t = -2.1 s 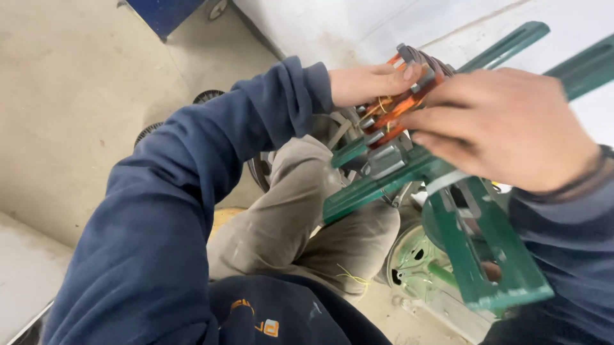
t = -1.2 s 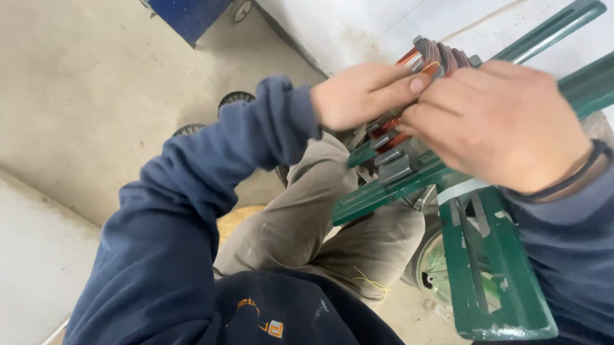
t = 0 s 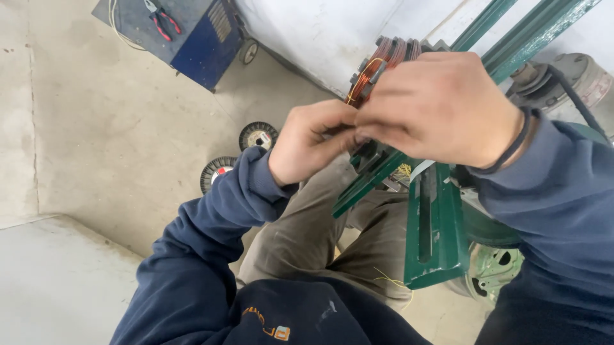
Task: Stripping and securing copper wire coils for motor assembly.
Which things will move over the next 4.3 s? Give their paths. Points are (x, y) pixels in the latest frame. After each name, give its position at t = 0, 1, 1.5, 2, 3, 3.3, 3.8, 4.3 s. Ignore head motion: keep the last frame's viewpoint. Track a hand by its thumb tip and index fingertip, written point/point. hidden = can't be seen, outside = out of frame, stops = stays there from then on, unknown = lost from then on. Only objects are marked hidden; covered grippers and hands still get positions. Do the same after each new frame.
short yellow tie string: (363, 81) (360, 116) (359, 120) (360, 115) (362, 115) (361, 114) (357, 126) (351, 117)
left hand: (361, 141)/(367, 127) (344, 129)/(349, 122) (345, 119)/(346, 111) (345, 125)/(352, 120) (357, 132)/(351, 128) (358, 130)/(350, 113) (359, 132)/(359, 119) (349, 125)/(352, 119)
right hand: (369, 139)/(366, 123) (374, 122)/(370, 100) (371, 121)/(372, 115) (373, 118)/(357, 97) (387, 90)/(401, 86) (386, 106)/(397, 87) (372, 133)/(372, 119) (367, 128)/(375, 116)

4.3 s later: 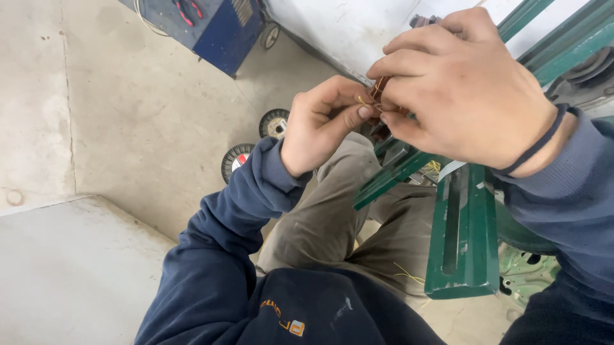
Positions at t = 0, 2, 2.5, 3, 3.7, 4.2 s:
short yellow tie string: (411, 276) (411, 276) (404, 266) (410, 267) (424, 278) (424, 278)
short yellow tie string: (413, 276) (413, 276) (416, 270) (431, 287) (386, 255) (396, 256)
short yellow tie string: hidden hidden hidden hidden (370, 237) (386, 250)
left hand: (368, 111)/(371, 104) (344, 231)/(352, 232) (394, 264)/(399, 260) (386, 262)/(392, 257) (395, 213)/(398, 229) (400, 226)/(399, 232)

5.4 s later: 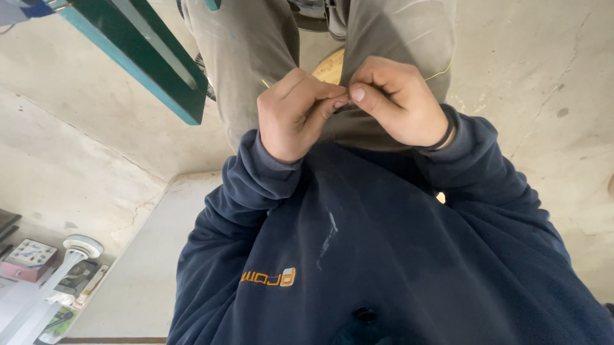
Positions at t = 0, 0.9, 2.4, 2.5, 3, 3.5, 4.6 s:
left hand: (344, 97)/(338, 90) (334, 89)/(335, 101) (340, 95)/(340, 80) (340, 98)/(344, 84) (335, 98)/(335, 91) stops
right hand: (355, 91)/(356, 97) (355, 91)/(359, 90) (351, 94)/(356, 87) (351, 95)/(356, 89) (349, 101)/(353, 96) (353, 98)/(356, 93) (352, 94)/(355, 93)

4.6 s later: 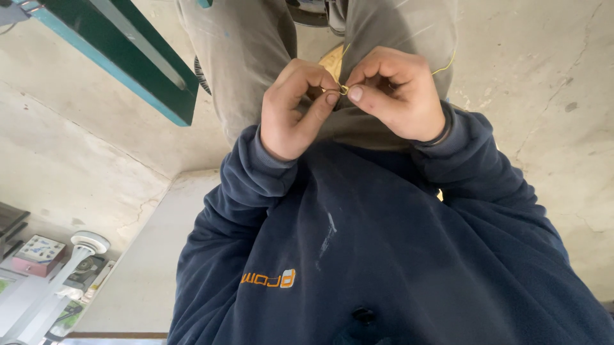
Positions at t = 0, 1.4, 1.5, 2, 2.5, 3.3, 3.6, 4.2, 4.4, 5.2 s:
short yellow tie string: (344, 89) (342, 94) (341, 93) (341, 94) (340, 96) (345, 87) (377, 82) (466, 42) (451, 40) (398, 30)
short yellow tie string: (332, 90) (332, 93) (333, 93) (331, 95) (335, 94) (355, 113) (364, 121) (382, 120) (301, 115) (295, 72)
left hand: (332, 94)/(329, 88) (334, 98)/(331, 91) (334, 98)/(331, 93) (333, 99)/(331, 94) (335, 100)/(331, 95) (342, 97)/(336, 85) (340, 137)/(351, 131) (350, 183)/(354, 181) (311, 151)/(310, 143) (304, 77)/(307, 72)
right hand: (353, 90)/(356, 89) (347, 94)/(350, 92) (348, 94)/(351, 91) (347, 97)/(349, 83) (351, 94)/(354, 93) (354, 87)/(349, 82) (386, 52)/(381, 52) outside unknown

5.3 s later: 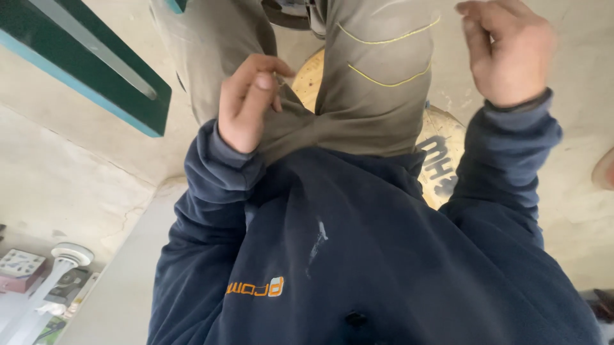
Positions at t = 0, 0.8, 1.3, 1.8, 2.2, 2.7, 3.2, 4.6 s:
short yellow tie string: (283, 81) (333, 109) (317, 107) (300, 105) (266, 147) (278, 114) outside hidden
left hand: (277, 77)/(289, 73) (310, 119)/(322, 110) (243, 98)/(276, 98) (211, 115)/(247, 110) (176, 220)/(188, 197) (268, 118)/(268, 114) outside outside
right hand: (477, 27)/(469, 17) (328, 118)/(335, 100) (341, 102)/(351, 50) (350, 101)/(356, 98) (324, 124)/(335, 106) (290, 119)/(299, 91) outside outside

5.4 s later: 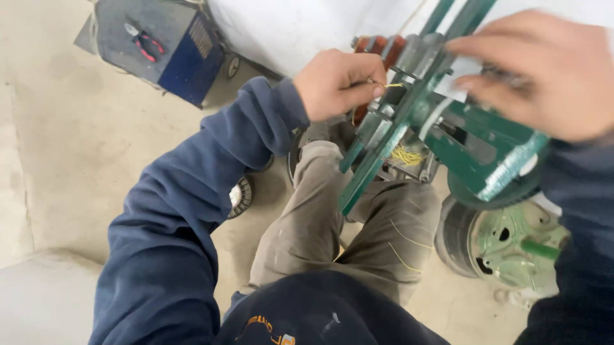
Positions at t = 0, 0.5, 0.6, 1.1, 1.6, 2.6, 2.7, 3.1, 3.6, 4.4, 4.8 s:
short yellow tie string: (390, 85) (385, 83) (385, 84) (383, 88) (383, 83) (378, 86) (381, 84) (382, 90) (372, 92) (357, 83) (361, 88)
left hand: (380, 91)/(378, 86) (380, 93)/(376, 88) (379, 92)/(375, 87) (376, 91)/(370, 88) (372, 91)/(370, 87) (330, 114)/(324, 107) (345, 117)/(339, 116) (362, 104)/(375, 92) (359, 106)/(361, 104) (343, 92)/(351, 83) (342, 101)/(349, 93)
right hand: (469, 84)/(469, 50) (400, 88)/(401, 71) (401, 87)/(401, 72) (397, 91)/(393, 73) (396, 97)/(391, 58) (396, 88)/(401, 76) (398, 88)/(400, 75) (402, 98)/(403, 80) (384, 81)/(376, 68) (364, 80)/(360, 68) (379, 85)/(382, 69)

